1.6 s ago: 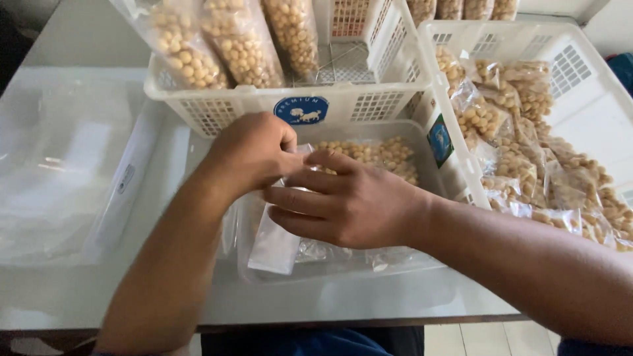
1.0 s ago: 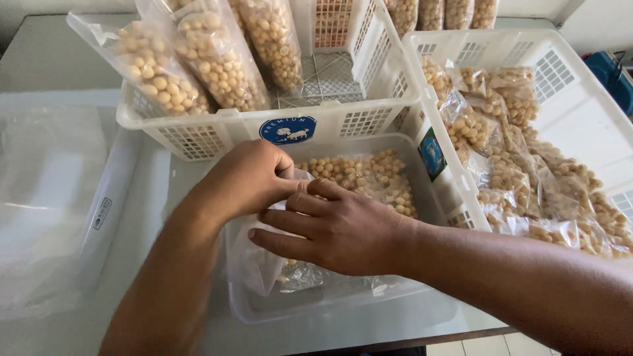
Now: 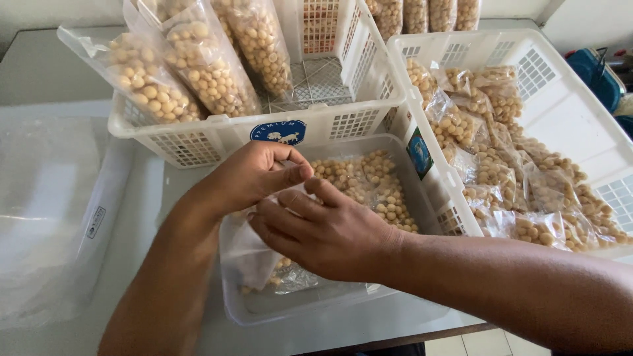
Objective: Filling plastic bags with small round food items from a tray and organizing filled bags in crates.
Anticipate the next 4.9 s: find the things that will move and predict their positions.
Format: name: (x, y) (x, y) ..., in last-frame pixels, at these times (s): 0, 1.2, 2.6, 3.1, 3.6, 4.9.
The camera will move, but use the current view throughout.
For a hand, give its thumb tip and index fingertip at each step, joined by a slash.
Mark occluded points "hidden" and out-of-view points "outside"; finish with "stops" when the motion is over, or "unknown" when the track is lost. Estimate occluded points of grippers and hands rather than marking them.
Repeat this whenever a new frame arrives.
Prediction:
large clear plastic bag: (252, 247) (281, 181) (287, 215) (309, 185) (306, 185) (321, 182)
left hand: (310, 170)/(312, 180) (260, 181)/(262, 206) (293, 189)/(280, 215) (305, 198)/(298, 203) (342, 220)/(343, 221) (234, 131)/(232, 92)
right hand: (279, 227)/(256, 217) (316, 140)/(315, 142) (316, 202)/(315, 206) (300, 248)/(292, 228) (301, 207)/(289, 195) (287, 246)/(257, 170)

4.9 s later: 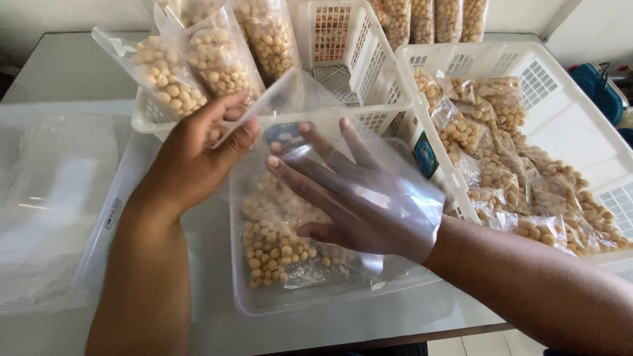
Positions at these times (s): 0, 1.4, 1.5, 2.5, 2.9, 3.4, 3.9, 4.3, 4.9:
large clear plastic bag: (331, 178) (340, 182) (340, 182) (351, 189) (349, 219) (343, 234) (343, 238) (376, 208) (371, 209)
left hand: (253, 127)/(250, 93) (277, 141)/(253, 88) (280, 143)/(256, 90) (292, 153)/(266, 81) (327, 209)/(329, 150) (323, 210)/(313, 190) (316, 223)/(312, 184) (323, 257)/(345, 146) (297, 175)/(296, 132)
right hand: (297, 239)/(272, 164) (282, 213)/(275, 180) (287, 215)/(265, 166) (289, 232)/(266, 174) (293, 248)/(269, 209) (280, 228)/(286, 201) (330, 239)/(279, 233) (325, 227)/(293, 191) (326, 231)/(282, 185)

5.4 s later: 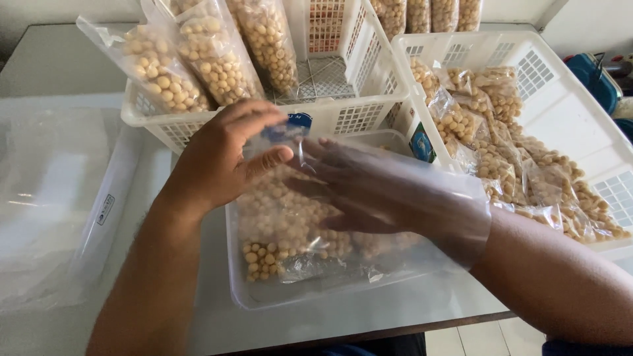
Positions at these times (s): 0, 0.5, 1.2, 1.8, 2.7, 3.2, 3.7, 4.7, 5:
large clear plastic bag: (361, 198) (352, 152) (341, 168) (332, 175) (153, 118) (154, 114) (153, 115) (158, 125) (164, 130)
small packet of round snacks: hidden hidden hidden hidden hidden (359, 183) (360, 185) (330, 211) (332, 217)
small packet of round snacks: (376, 245) (376, 245) (376, 245) (376, 245) (376, 245) (371, 244) (381, 252) (343, 232) (345, 238)
left hand: (289, 153)/(284, 116) (209, 131)/(263, 70) (233, 146)/(243, 70) (203, 130)/(236, 119) (13, 77)/(16, 53) outside outside/(14, 81) outside outside/(15, 58)
right hand: (323, 228)/(284, 177) (312, 184)/(306, 96) (316, 204)/(287, 129) (309, 212)/(279, 143) (326, 189)/(324, 197) (379, 232)/(365, 211) (387, 245)/(374, 223) (357, 209)/(356, 212) (359, 210)/(356, 214)

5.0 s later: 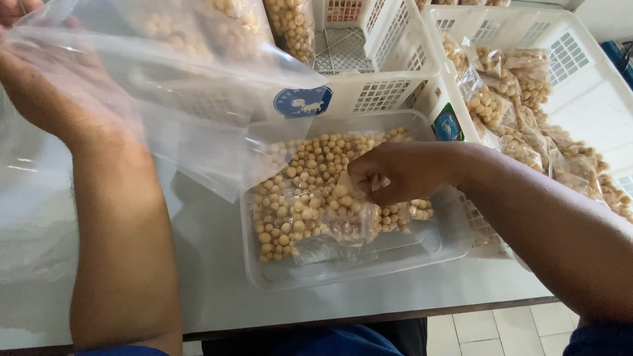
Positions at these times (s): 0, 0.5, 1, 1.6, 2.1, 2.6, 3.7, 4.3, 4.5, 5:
large clear plastic bag: (173, 99) (176, 95) (195, 83) (233, 68) (282, 95) (364, 117) (407, 125) (398, 128) (403, 127) (408, 124)
small packet of round snacks: (346, 201) (342, 177) (338, 126) (332, 118) (318, 135) (330, 136) (326, 117) (310, 121) (314, 115) (320, 114)
small packet of round snacks: (360, 222) (387, 218) (394, 230) stops
left hand: outside/(8, 6) outside outside/(43, 34) (45, 49)/(82, 13) (126, 53)/(142, 4) (255, 76)/(283, 60) (319, 111)/(344, 109) (336, 129)/(351, 118) (328, 131)/(343, 137) (325, 124)/(331, 89)
right hand: (375, 195)/(372, 198) (370, 182)/(366, 166) (362, 132)/(372, 125) (365, 126)/(353, 119) (344, 158)/(340, 146) (334, 153)/(329, 120) (332, 147)/(331, 125) (331, 155)/(334, 124) (336, 130)/(329, 121) (342, 131)/(341, 119)

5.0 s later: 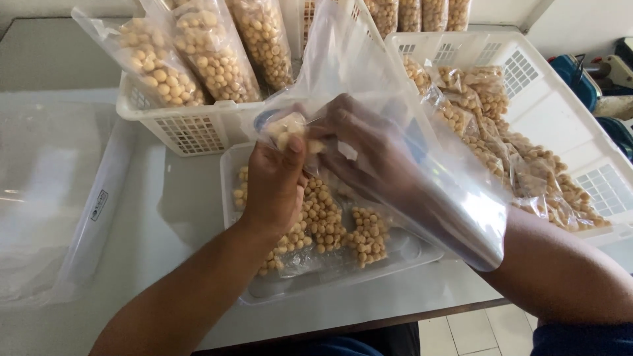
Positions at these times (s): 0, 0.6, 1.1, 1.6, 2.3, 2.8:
large clear plastic bag: (371, 138) (393, 142) (386, 160) (390, 150) (393, 154) (390, 167)
small packet of round snacks: (292, 133) (311, 135) (295, 129) (304, 130) (306, 142) (308, 154)
left hand: (295, 143)/(303, 111) (300, 133)/(302, 115) (293, 141)/(289, 109) (296, 139)/(302, 107) (297, 140)/(306, 114) (306, 178)/(310, 137)
right hand: (313, 147)/(311, 137) (319, 141)/(320, 142) (311, 158)/(314, 143) (320, 148)/(330, 140) (316, 147)/(319, 147) (309, 172)/(319, 151)

